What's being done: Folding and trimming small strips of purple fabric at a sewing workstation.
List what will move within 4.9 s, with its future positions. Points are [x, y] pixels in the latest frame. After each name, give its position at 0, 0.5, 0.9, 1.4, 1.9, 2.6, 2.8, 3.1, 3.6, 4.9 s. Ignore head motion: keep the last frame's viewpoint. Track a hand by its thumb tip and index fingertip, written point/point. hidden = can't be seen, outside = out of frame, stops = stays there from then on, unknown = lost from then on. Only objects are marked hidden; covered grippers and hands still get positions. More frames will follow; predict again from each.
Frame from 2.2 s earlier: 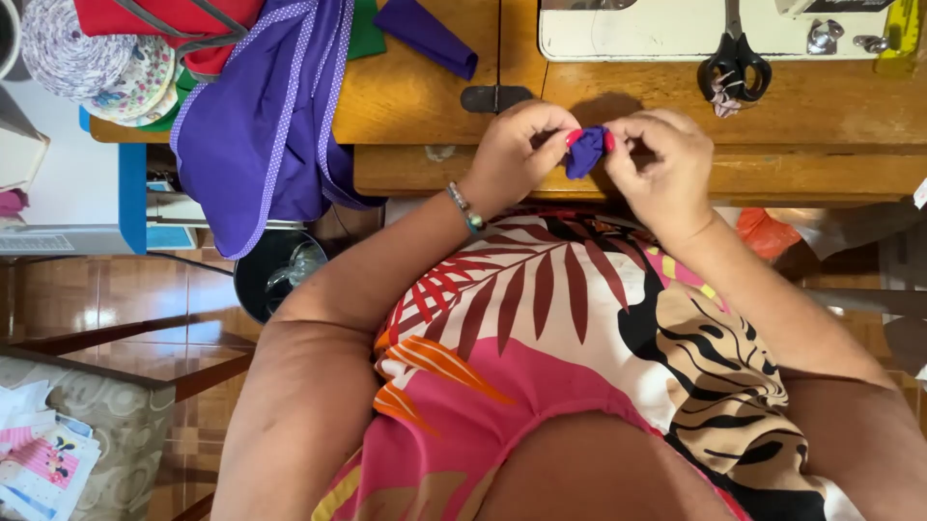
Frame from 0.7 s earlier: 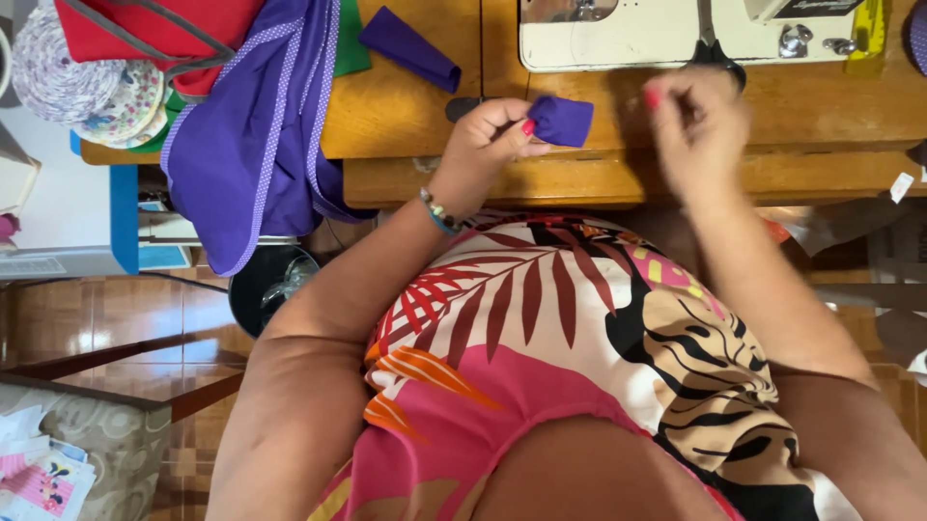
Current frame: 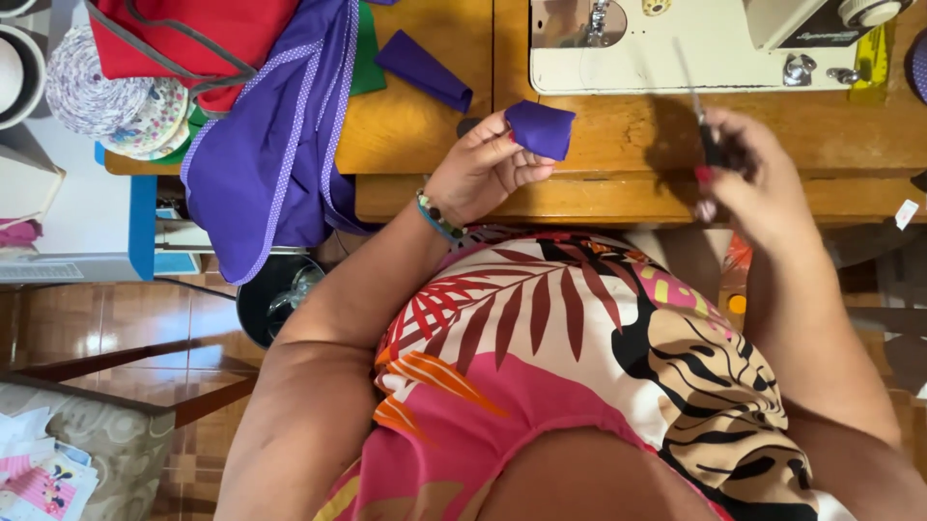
small purple fabric tube: [540, 129] [539, 127] [558, 162] [567, 150] [564, 139] [573, 153] [569, 168] [558, 164] [540, 164] [562, 172]
black-handled scissors: [707, 136] [649, 209] [616, 215] [609, 217] [605, 215] [604, 213] [603, 222] [600, 223] [580, 219] [587, 229]
left hand: [522, 140]/[540, 123] [519, 137]/[536, 118] [555, 150]/[558, 150] [581, 193]/[548, 133] [560, 170]/[547, 173] [586, 194]/[567, 193] [557, 144]/[572, 133] [556, 145]/[552, 132] [563, 147]/[558, 137] [590, 187]/[579, 188]
right hand: [699, 172]/[692, 127] [680, 262]/[641, 193] [641, 234]/[604, 176] [610, 223]/[580, 168] [612, 223]/[590, 164] [611, 217]/[589, 159] [608, 230]/[581, 166] [613, 241]/[583, 208] [596, 229]/[565, 208] [589, 214]/[578, 191]

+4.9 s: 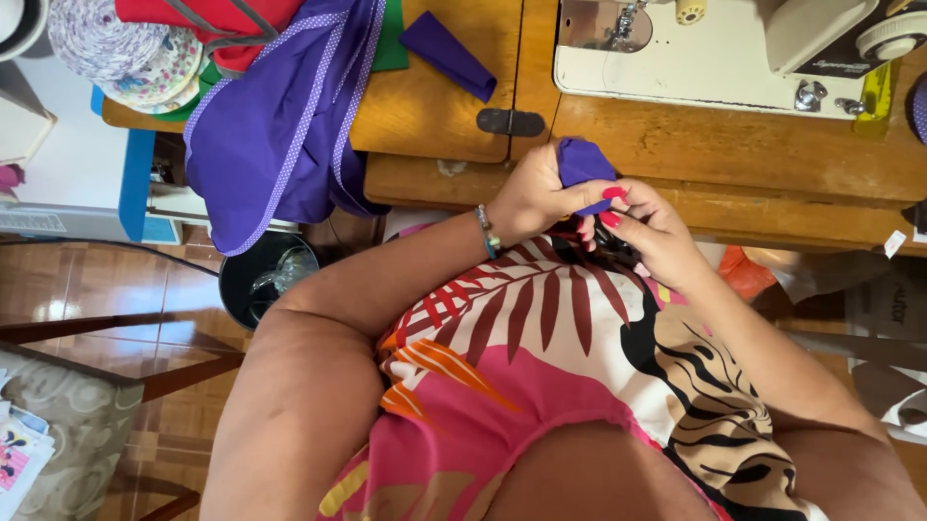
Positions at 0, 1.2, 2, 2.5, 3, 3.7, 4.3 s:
small purple fabric tube: [587, 172] [591, 183] [588, 186] [587, 186] [580, 190] [580, 200] [593, 202]
black-handled scissors: [605, 232] [614, 239] [619, 236] [619, 241] [618, 240] [618, 247] [627, 244]
left hand: [616, 188]/[606, 189] [591, 183]/[581, 185] [588, 187]/[569, 195] [589, 199]/[566, 207] [587, 187]/[582, 160] [595, 186]/[589, 179] [592, 189]/[582, 198]
right hand: [606, 218]/[597, 194] [620, 220]/[608, 203] [625, 226]/[623, 209] [619, 223]/[613, 208] [618, 223]/[604, 204] [614, 232]/[599, 211] [636, 226]/[629, 216]

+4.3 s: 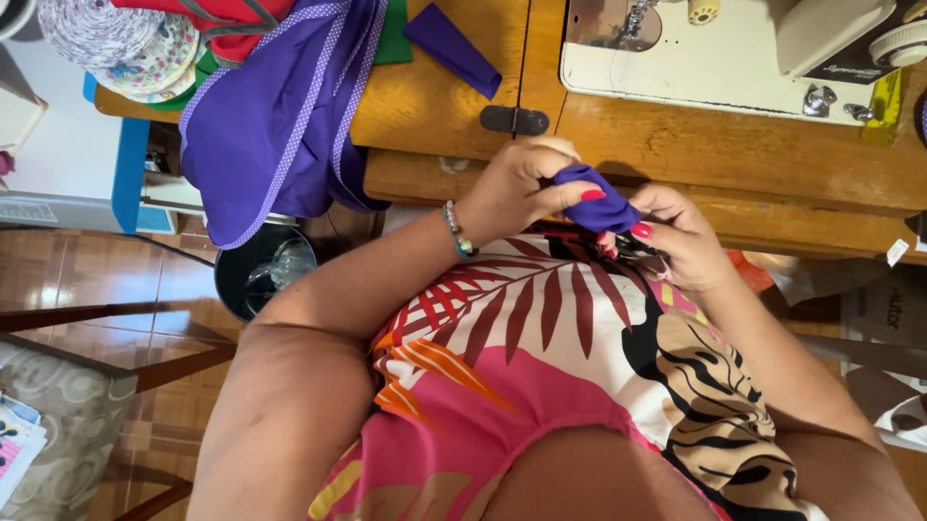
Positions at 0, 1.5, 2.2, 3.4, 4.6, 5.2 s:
small purple fabric tube: [597, 201] [591, 199] [593, 210] [596, 215] [577, 180] [588, 196]
left hand: [597, 190]/[587, 198] [597, 207]/[586, 197] [604, 196]/[612, 188] [611, 203]/[622, 201] [556, 165]/[552, 171] [570, 199]/[544, 204]
right hand: [639, 226]/[632, 216] [624, 231]/[609, 218] [631, 237]/[620, 225] [630, 233]/[618, 208] [615, 227]/[595, 170] [603, 227]/[590, 205]

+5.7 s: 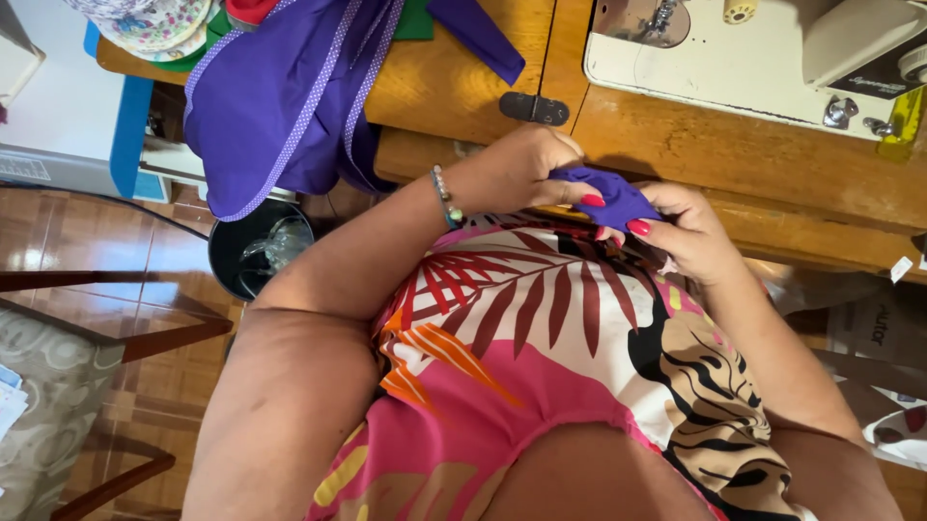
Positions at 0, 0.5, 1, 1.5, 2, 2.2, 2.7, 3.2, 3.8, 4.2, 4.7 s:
left hand: [591, 195]/[557, 197] [604, 184]/[587, 179] [611, 209]/[595, 203] [612, 213]/[596, 208] [599, 208]/[564, 203] [607, 198]/[591, 178] [608, 185]/[571, 193] [607, 177]/[621, 167] [600, 173]/[625, 164] [605, 175]/[629, 164] [613, 187]/[635, 184]
right hand: [620, 230]/[614, 218] [626, 227]/[616, 210] [622, 232]/[608, 209] [618, 235]/[603, 210] [629, 229]/[619, 210] [631, 230]/[620, 215] [637, 234]/[627, 195] [632, 232]/[626, 194] [632, 236]/[624, 199] [632, 240]/[621, 204] [633, 245]/[621, 213]

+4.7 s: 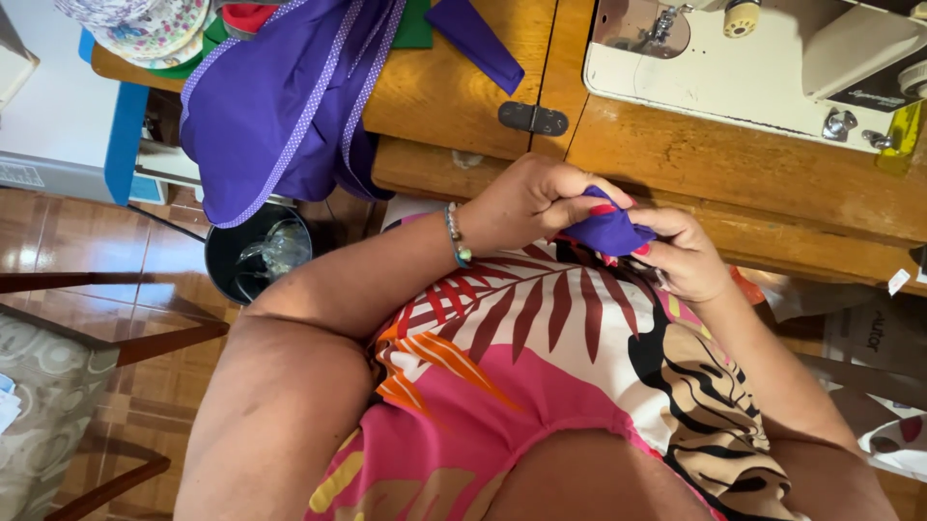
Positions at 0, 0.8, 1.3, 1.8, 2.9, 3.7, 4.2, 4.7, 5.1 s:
small purple fabric tube: [608, 226] [607, 232] [603, 232] [606, 225] [605, 213] [602, 206] [557, 150] [591, 153] [598, 163]
black-handled scissors: [633, 268] [633, 271] [633, 271] [634, 269] [628, 264] [632, 262] [755, 192] [792, 149] [792, 149]
left hand: [613, 202]/[635, 199] [605, 212]/[629, 209] [610, 213]/[619, 218] [609, 202]/[612, 210] [615, 198]/[602, 200] [605, 186]/[587, 211] [548, 115]/[558, 114] [571, 116]/[586, 114] [576, 128]/[591, 123]
right hand: [633, 255]/[620, 223] [631, 254]/[619, 225] [625, 255]/[616, 222] [632, 251]/[621, 218] [629, 250]/[619, 212] [626, 249]/[611, 205] [759, 218]/[754, 181] [642, 206]/[647, 180] [634, 208]/[638, 181]

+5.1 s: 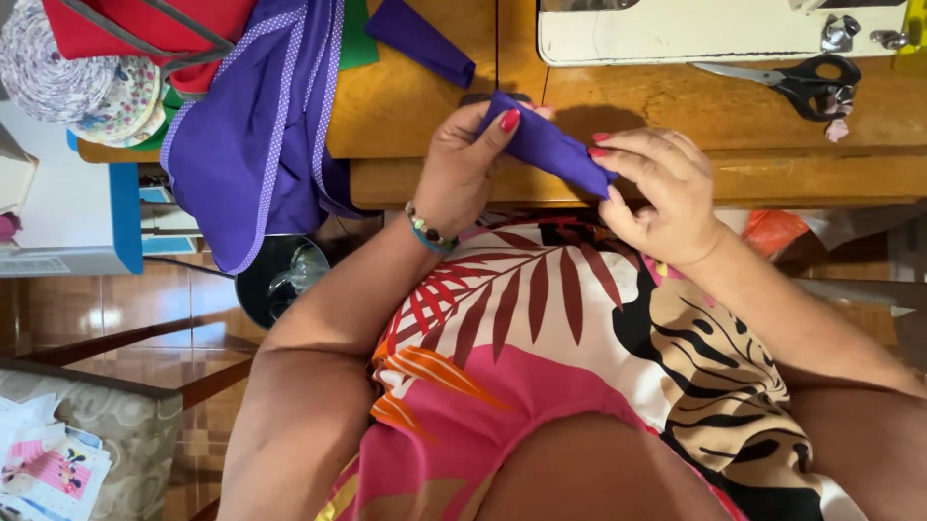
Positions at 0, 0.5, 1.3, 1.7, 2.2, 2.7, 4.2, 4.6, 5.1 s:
small purple fabric tube: [550, 146] [571, 183] [589, 204] [582, 197] [583, 191] [577, 202] [569, 202] stops
left hand: [515, 118]/[532, 108] [559, 165]/[554, 130] [585, 208]/[582, 192] [573, 200]/[568, 194] [574, 197]/[574, 191] [580, 208]/[567, 197] [568, 193]/[573, 193] [568, 196]/[566, 202] [574, 195]/[574, 187]
right hand: [601, 184]/[598, 155] [599, 191]/[592, 177] [608, 194]/[599, 190] [624, 190]/[630, 175] [611, 211]/[630, 188] [583, 201]/[600, 192] [580, 197]/[586, 180] [581, 196]/[588, 185] [586, 194]/[594, 183]

